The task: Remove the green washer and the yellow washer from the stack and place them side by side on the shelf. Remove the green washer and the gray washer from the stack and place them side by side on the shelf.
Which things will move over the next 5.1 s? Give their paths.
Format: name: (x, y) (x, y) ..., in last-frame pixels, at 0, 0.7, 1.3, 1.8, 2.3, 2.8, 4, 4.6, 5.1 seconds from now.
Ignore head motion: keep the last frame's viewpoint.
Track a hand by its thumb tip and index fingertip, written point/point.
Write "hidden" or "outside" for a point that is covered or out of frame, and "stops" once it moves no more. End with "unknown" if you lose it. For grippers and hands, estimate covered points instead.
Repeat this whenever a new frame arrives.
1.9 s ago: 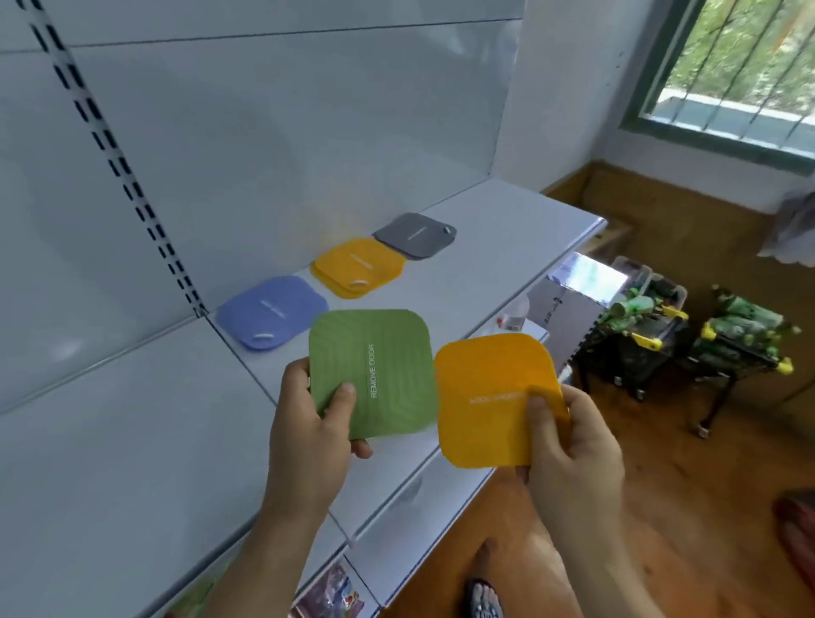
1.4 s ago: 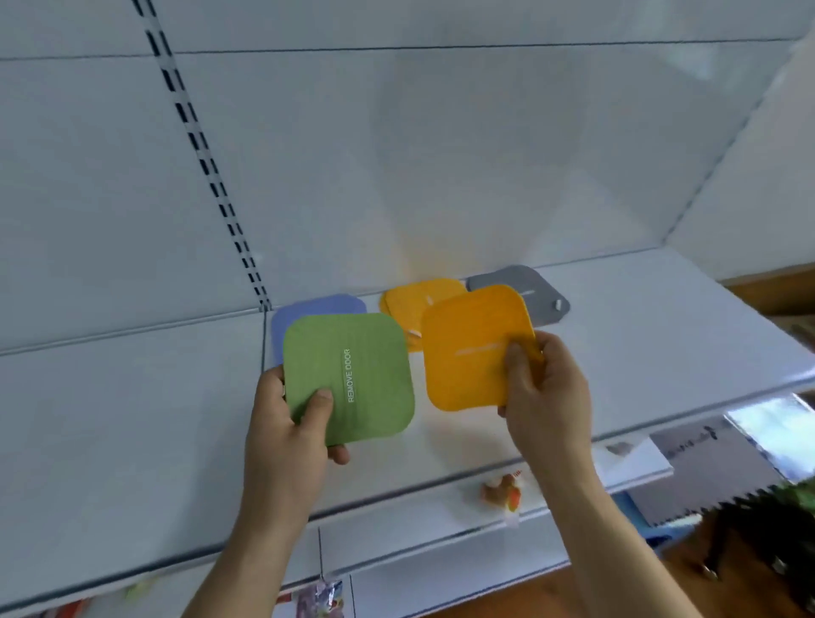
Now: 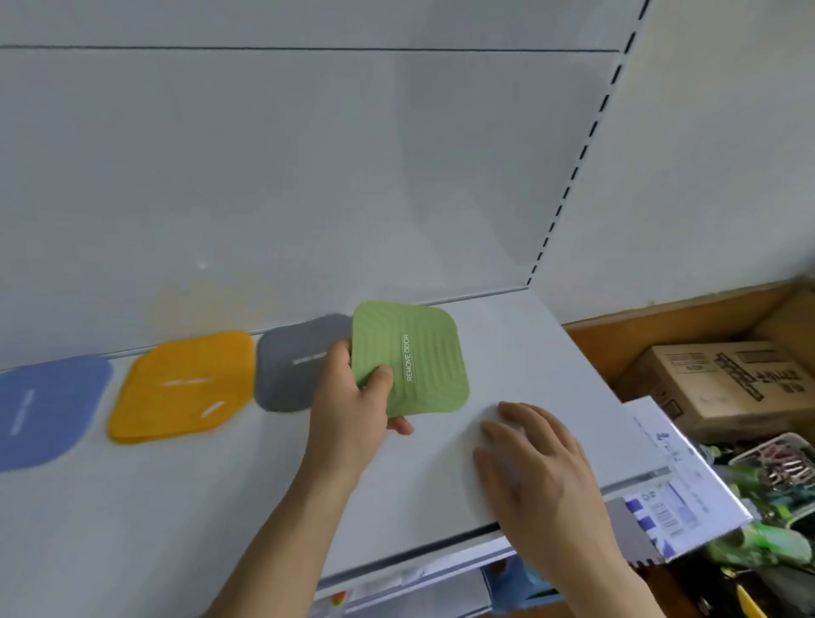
green square washer: (409, 358) (430, 343) (419, 353) stops
left hand: (378, 371)/(377, 355) (415, 383)/(400, 352) (442, 437)/(428, 418) outside outside unknown
right hand: (488, 457)/(487, 439) (499, 456)/(495, 441) (500, 454)/(492, 437) outside/(334, 597) outside unknown

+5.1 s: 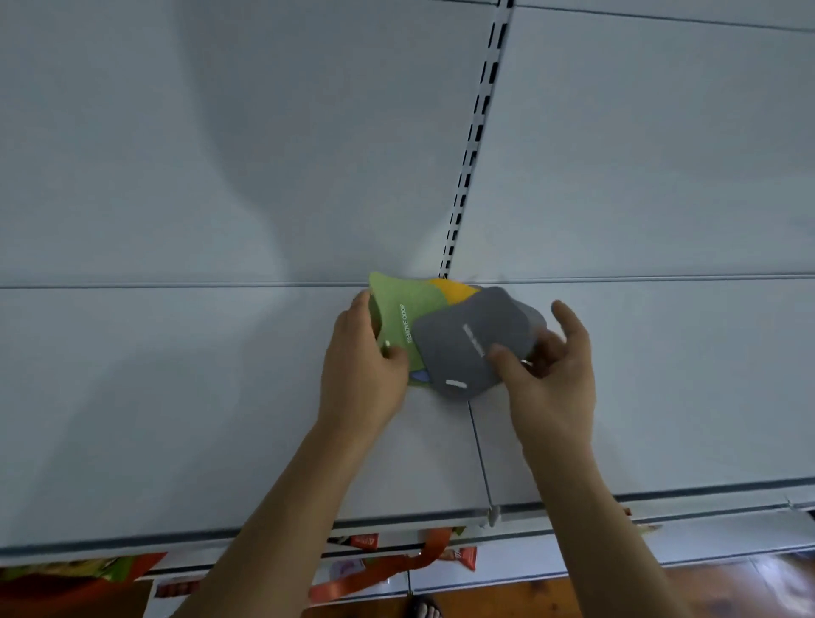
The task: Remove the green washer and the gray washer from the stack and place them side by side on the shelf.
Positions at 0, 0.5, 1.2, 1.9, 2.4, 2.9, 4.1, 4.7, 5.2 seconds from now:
green square washer: (405, 321) (410, 318) (403, 345) (714, 435) outside outside outside outside outside
gray square washer: (471, 342) (483, 341) (507, 370) outside outside outside outside outside outside
left hand: (390, 351)/(383, 301) (386, 328)/(379, 314) (374, 351)/(385, 322) (647, 423)/(668, 410) outside outside outside outside outside
right hand: (496, 354)/(547, 311) (518, 347)/(516, 316) (548, 383)/(538, 372) outside outside outside outside outside outside

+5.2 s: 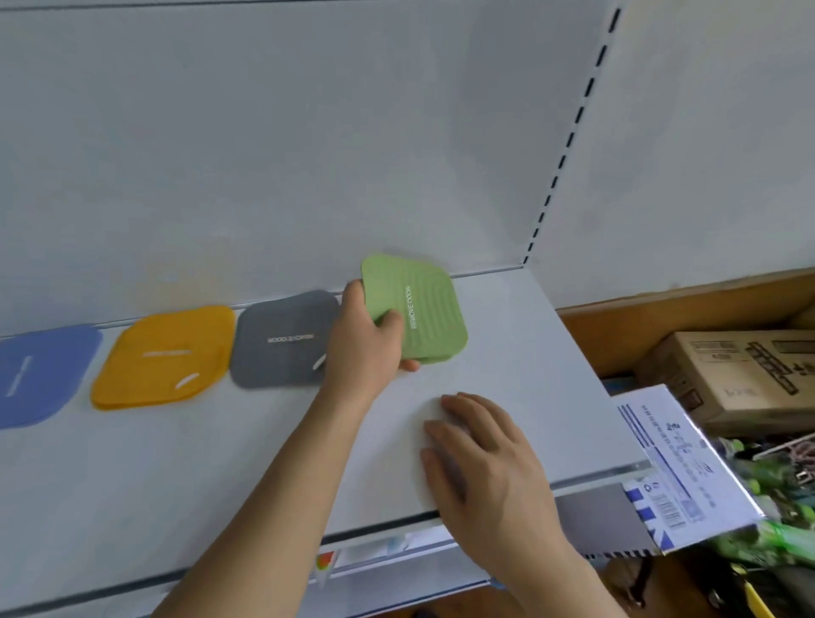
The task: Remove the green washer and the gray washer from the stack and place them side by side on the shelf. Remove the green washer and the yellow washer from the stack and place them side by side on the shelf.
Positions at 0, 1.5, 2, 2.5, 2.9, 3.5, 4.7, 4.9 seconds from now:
green square washer: (414, 307) (380, 335) stops
left hand: (387, 318)/(381, 293) outside outside outside unknown
right hand: (434, 452)/(436, 437) outside outside outside outside outside outside outside

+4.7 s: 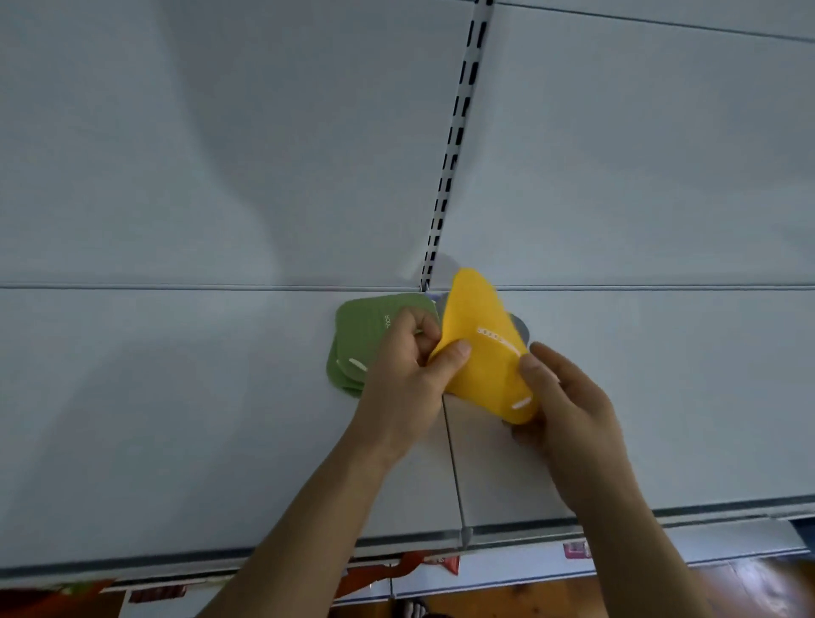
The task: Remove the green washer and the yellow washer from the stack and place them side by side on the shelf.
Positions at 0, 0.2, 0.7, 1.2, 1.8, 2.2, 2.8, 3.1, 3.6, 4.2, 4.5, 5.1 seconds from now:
yellow square washer: (486, 347) (517, 353) (514, 348) (495, 353) (550, 393) (811, 587) outside outside outside outside outside outside
green square washer: (372, 333) (372, 333) (390, 338) (404, 335) (427, 347) (668, 455) outside outside outside outside outside outside
left hand: (464, 348)/(435, 350) (467, 358)/(451, 360) (370, 348)/(320, 361) (361, 374)/(360, 338) (408, 341)/(418, 318) (631, 455)/(687, 413) outside outside outside outside outside outside
right hand: (529, 364)/(526, 350) (535, 376)/(554, 360) (537, 366)/(546, 365) (521, 370)/(527, 367) (585, 410)/(581, 399) outside outside outside outside outside outside outside

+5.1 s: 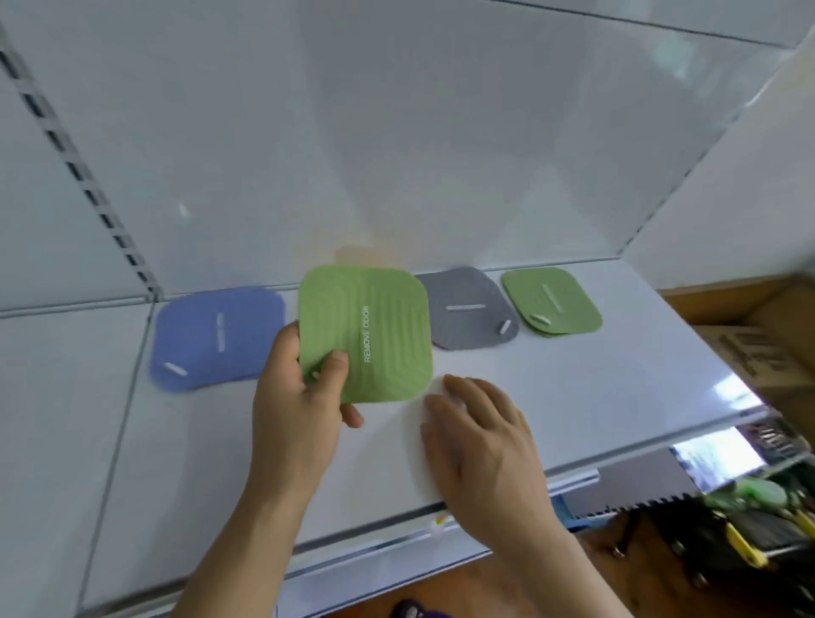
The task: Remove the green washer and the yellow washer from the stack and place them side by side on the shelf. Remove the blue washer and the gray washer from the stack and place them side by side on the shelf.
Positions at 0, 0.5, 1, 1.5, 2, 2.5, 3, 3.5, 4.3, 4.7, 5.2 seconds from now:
green square washer: (365, 334) (534, 293) (562, 298) (549, 302) stops
left hand: (332, 357)/(336, 334) (509, 313)/(512, 292) (546, 313)/(519, 253) (548, 361)/(533, 344) (474, 515)/(449, 489) outside outside unknown
right hand: (438, 429)/(436, 412) (584, 415)/(574, 409) (613, 416)/(597, 415) (606, 418)/(590, 414) (570, 489)/(558, 458) outside outside unknown

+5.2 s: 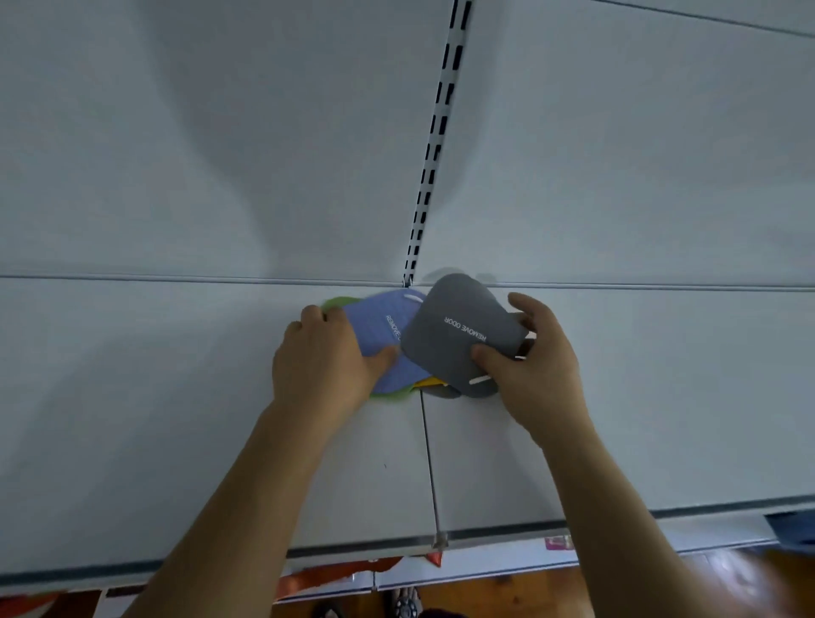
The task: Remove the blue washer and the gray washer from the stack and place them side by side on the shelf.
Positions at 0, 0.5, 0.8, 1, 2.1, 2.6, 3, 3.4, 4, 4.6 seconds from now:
blue square washer: (387, 336) (404, 336) (408, 338) (411, 335) (811, 465) outside outside outside outside outside
gray square washer: (462, 331) (480, 359) (474, 356) (481, 361) outside outside outside outside outside outside
left hand: (395, 349)/(344, 326) (395, 336)/(353, 320) (387, 340)/(376, 324) (381, 344)/(374, 337) (717, 439)/(737, 426) outside outside outside outside outside
right hand: (480, 353)/(510, 301) (504, 382)/(505, 354) (488, 386)/(501, 330) (500, 391)/(523, 332) outside outside outside outside outside outside

